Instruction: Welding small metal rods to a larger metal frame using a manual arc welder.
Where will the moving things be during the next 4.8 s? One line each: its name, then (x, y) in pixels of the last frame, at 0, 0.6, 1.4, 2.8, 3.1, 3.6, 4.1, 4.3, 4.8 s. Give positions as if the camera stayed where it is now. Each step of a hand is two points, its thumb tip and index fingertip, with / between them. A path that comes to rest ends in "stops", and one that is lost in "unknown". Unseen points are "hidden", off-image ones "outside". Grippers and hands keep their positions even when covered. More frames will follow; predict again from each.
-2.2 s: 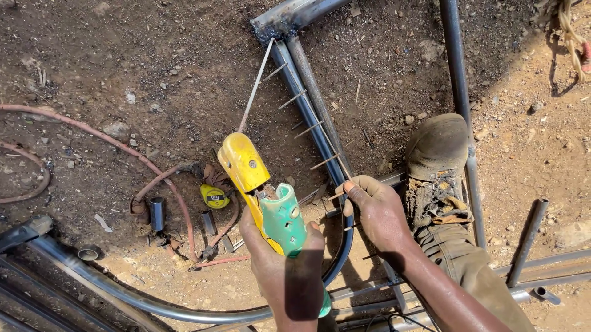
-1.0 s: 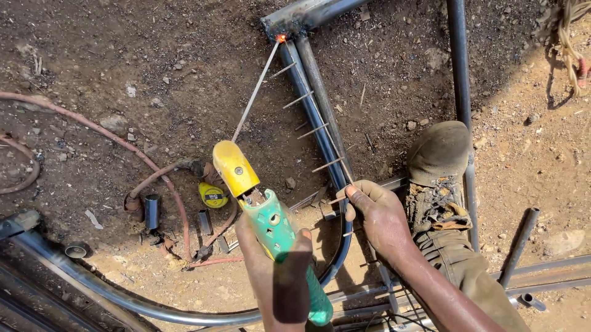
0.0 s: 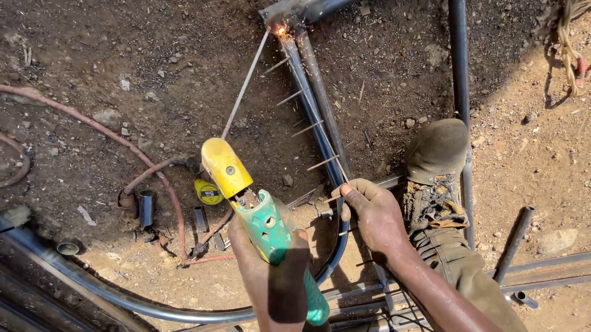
yellow and green electrode holder with welding rod: (253, 204) (258, 200) (261, 197) (262, 200) (263, 197) (262, 197) (263, 198) (265, 197) (268, 196)
left hand: (302, 239)/(248, 197) (308, 233)/(250, 198) (309, 233)/(253, 198) (306, 235)/(255, 201) (307, 232)/(255, 199) (306, 234)/(257, 197) (309, 235)/(256, 198) (310, 234)/(256, 197) (312, 231)/(261, 196)

